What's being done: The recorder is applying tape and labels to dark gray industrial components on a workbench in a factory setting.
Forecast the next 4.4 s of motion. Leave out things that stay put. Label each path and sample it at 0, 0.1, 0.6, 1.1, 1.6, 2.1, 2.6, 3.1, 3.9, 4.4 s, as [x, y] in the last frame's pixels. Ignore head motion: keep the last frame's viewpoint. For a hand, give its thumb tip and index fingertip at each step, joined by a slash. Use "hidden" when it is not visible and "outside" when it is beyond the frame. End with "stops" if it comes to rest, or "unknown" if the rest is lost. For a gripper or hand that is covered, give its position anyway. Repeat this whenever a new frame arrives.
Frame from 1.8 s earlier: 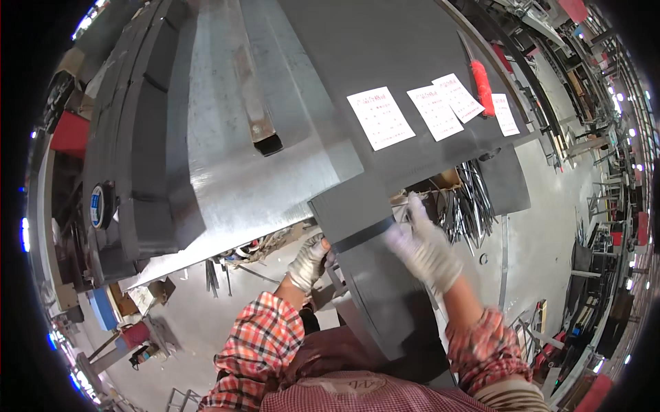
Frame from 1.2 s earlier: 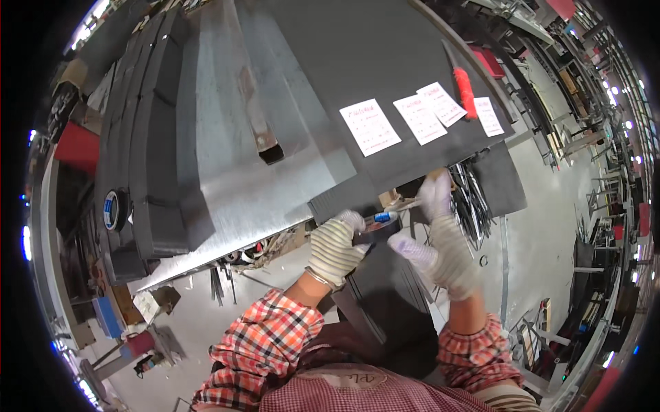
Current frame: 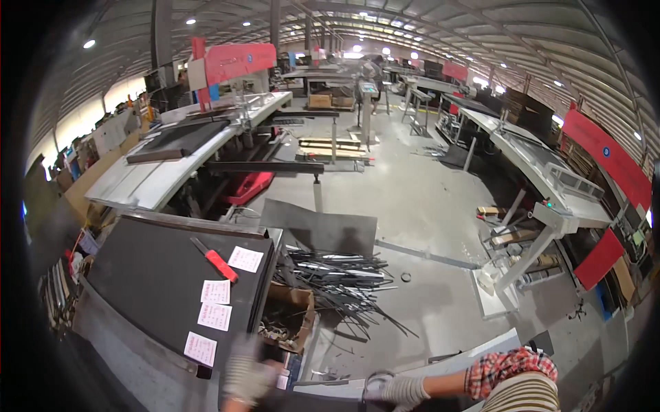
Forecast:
black tape roll with blue core: [378, 385] [375, 389] [303, 395] [304, 367] [305, 340] [287, 342] [271, 344] [300, 338] [281, 352] [269, 361]
bundle of dark gray strips: [320, 403] [281, 410] hidden hidden hidden hidden hidden hidden hidden hidden
bundle of dark gray strips: hidden hidden hidden hidden hidden hidden [167, 334] [211, 352] [200, 353] [200, 353]
white label with red print: [200, 349] [200, 349] [200, 349] [200, 349] [197, 346] [209, 355] [222, 364] [260, 368] [244, 363] [244, 363]
left hand: [278, 371]/[268, 359] outside/[351, 390] outside [237, 401]/[218, 383] [226, 350]/[203, 333] [214, 347]/[192, 335] [234, 379]/[220, 380] [283, 390]/[270, 392] [277, 393]/[285, 383] [273, 369]/[264, 363]
right hand: outside/[362, 400] outside/[365, 410] outside/[287, 411] [320, 356]/[314, 345] [302, 348]/[299, 330] [242, 353]/[255, 366] [251, 354]/[263, 343] [292, 351]/[292, 341] [281, 367]/[270, 348] [270, 363]/[264, 324]

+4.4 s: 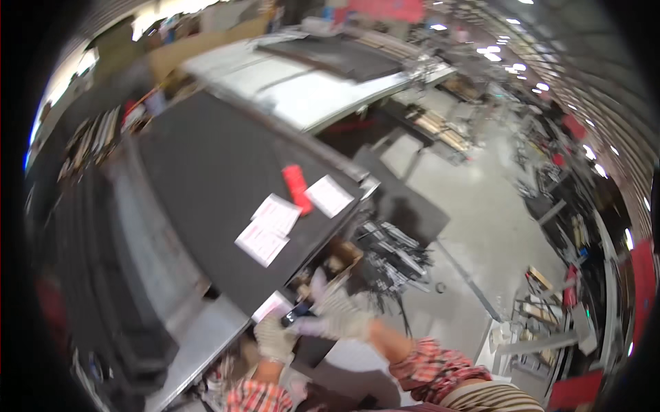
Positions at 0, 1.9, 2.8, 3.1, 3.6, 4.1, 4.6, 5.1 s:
black tape roll with blue core: [297, 313] [244, 350] [319, 296] [363, 323] [296, 326] [319, 296] [295, 307] [314, 300]
bundle of dark gray strips: [222, 273] [222, 273] [275, 308] [280, 316] [272, 309] stops
white label with red print: [274, 311] hidden [385, 382] hidden hidden hidden hidden hidden
left hand: [293, 320]/[288, 310] [243, 344]/[251, 345] [283, 323]/[260, 311] [324, 378]/[308, 360] [267, 344]/[257, 344] [279, 336]/[290, 336] [299, 318]/[292, 312] [311, 317]/[283, 291]
right hand: [301, 320]/[318, 275] [283, 340]/[280, 293] [314, 295]/[316, 297] [349, 339]/[350, 313] [325, 354]/[263, 317] [309, 300]/[307, 299] [296, 328]/[293, 291] [321, 296]/[324, 294]

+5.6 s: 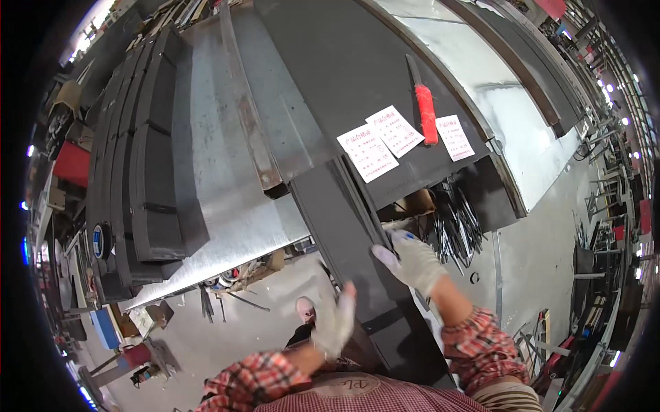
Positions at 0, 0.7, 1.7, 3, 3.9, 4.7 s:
black tape roll with blue core: [405, 241] [393, 236] [389, 256] [382, 256] hidden hidden
black tape roll with blue core: [101, 241] [101, 241] [101, 241] [101, 241] [101, 241] [240, 317]
bundle of dark gray strips: [366, 283] [373, 289] [367, 301] stops
left hand: [352, 287]/[326, 267] [339, 259]/[308, 251] [316, 231]/[287, 205] [345, 266]/[345, 246] [202, 292]/[198, 280] [252, 345]/[242, 335]
right hand: [381, 257]/[395, 249] [374, 236]/[381, 238] [396, 298]/[360, 241] [380, 302]/[362, 244] [442, 209]/[441, 204] [261, 358]/[251, 328]

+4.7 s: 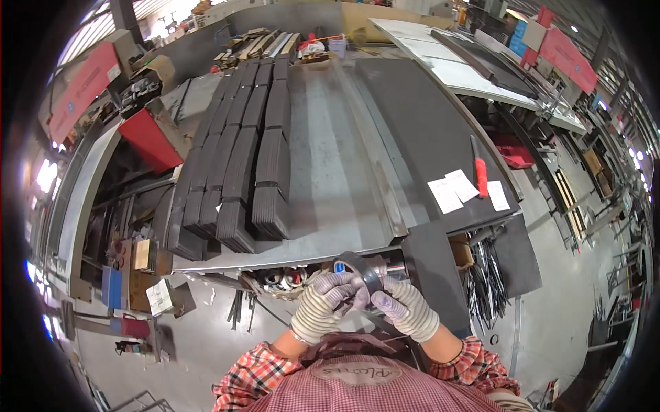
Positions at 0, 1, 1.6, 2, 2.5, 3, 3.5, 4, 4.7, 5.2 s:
black tape roll with blue core: [356, 276] [415, 313] [413, 314] [410, 294] [417, 298] [444, 271] [450, 258] [365, 273] [441, 271] [501, 265]
long square metal tube: [371, 149] [371, 149] [371, 149] [371, 149] [371, 149] [371, 149] [371, 149] [371, 149] [371, 149] [385, 138]
left hand: [354, 304]/[356, 289] [403, 327]/[404, 321] [398, 325]/[395, 327] [394, 306]/[403, 299] [395, 304]/[394, 297] [410, 290]/[401, 289] [401, 272]/[399, 274] [378, 265]/[379, 272] [442, 269]/[437, 238] [403, 180]/[379, 165]
right hand: [377, 300]/[365, 284] [434, 312]/[416, 310] [434, 305]/[416, 307] [398, 323]/[409, 304] [412, 332]/[417, 313] [447, 290]/[443, 275] [437, 266]/[435, 269] [410, 282]/[438, 244] [444, 272]/[443, 271] [503, 278]/[492, 270]

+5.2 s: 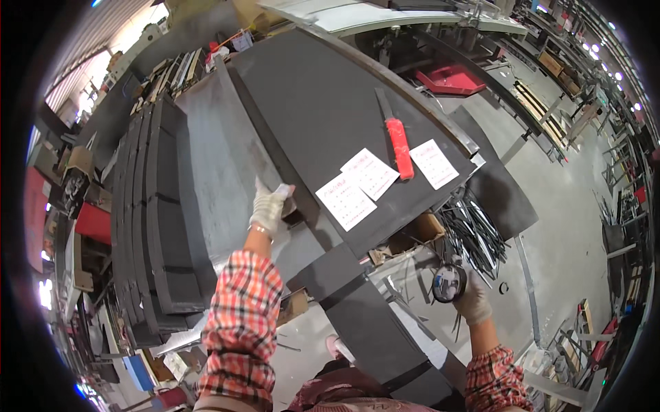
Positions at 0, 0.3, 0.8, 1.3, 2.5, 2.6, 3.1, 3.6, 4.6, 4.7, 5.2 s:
black tape roll with blue core: [449, 283] [460, 337] [504, 395] [417, 282] [449, 268] [449, 268] [451, 267] [447, 268] [435, 252] [435, 239] [447, 282]
bundle of dark gray strips: [373, 335] [381, 344] [321, 309] [159, 206] [177, 205] stops
bundle of dark gray strips: hidden hidden hidden hidden hidden hidden hidden hidden [323, 172] [324, 172] [352, 218]
white label with red print: [345, 202] [345, 202] [345, 202] [345, 202] [345, 202] [345, 202] [345, 202] [355, 202] [371, 234] [364, 222] [389, 273]
white label with red print: [370, 173] [370, 173] [370, 173] [370, 173] [370, 173] [370, 173] [365, 178] [392, 159] stops
red-handled knife: [397, 140] [397, 140] [397, 140] [397, 140] [140, 256] [138, 271] [149, 277] stops
long square metal tube: [254, 149] [256, 129] [261, 133] stops
left hand: [293, 190]/[267, 179] [318, 171]/[308, 166] [281, 273]/[304, 251] [187, 260]/[193, 243] [163, 265]/[147, 254] [157, 280]/[142, 269] [351, 178]/[337, 170] [362, 213]/[346, 173] [372, 207]/[352, 176] [366, 219]/[328, 195] [391, 297]/[371, 299]
right hand: [470, 273]/[455, 260] [439, 375]/[446, 337] outside/[478, 387] [403, 292]/[404, 278] [445, 262]/[444, 265] [445, 261]/[444, 266] [446, 262]/[445, 267] [443, 265]/[442, 266] [426, 252]/[428, 249] [427, 234]/[425, 231] [432, 283]/[439, 271]

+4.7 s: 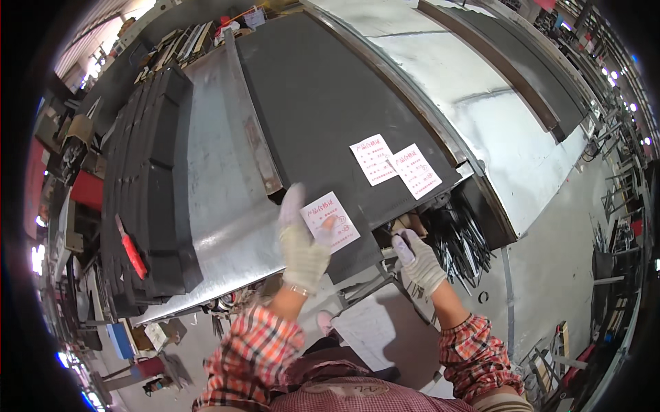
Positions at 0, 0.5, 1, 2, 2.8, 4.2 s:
black tape roll with blue core: [406, 245] [412, 291] [415, 286] [373, 272] [417, 308] [367, 261]
bundle of dark gray strips: [301, 165] [325, 213] [316, 221] [316, 221] [343, 255] [338, 243]
white label with red print: [329, 222] [354, 274] [342, 270] [342, 270] [382, 328] hidden
left hand: [332, 219]/[298, 191] [353, 298]/[336, 296] [328, 314]/[320, 309] [373, 279]/[366, 265] [372, 334]/[346, 303] [358, 268]/[353, 269]
right hand: [398, 239]/[399, 235] [395, 290]/[406, 278] [405, 320]/[366, 275] [366, 296]/[379, 246] [402, 315]/[410, 284] [359, 290]/[376, 241]

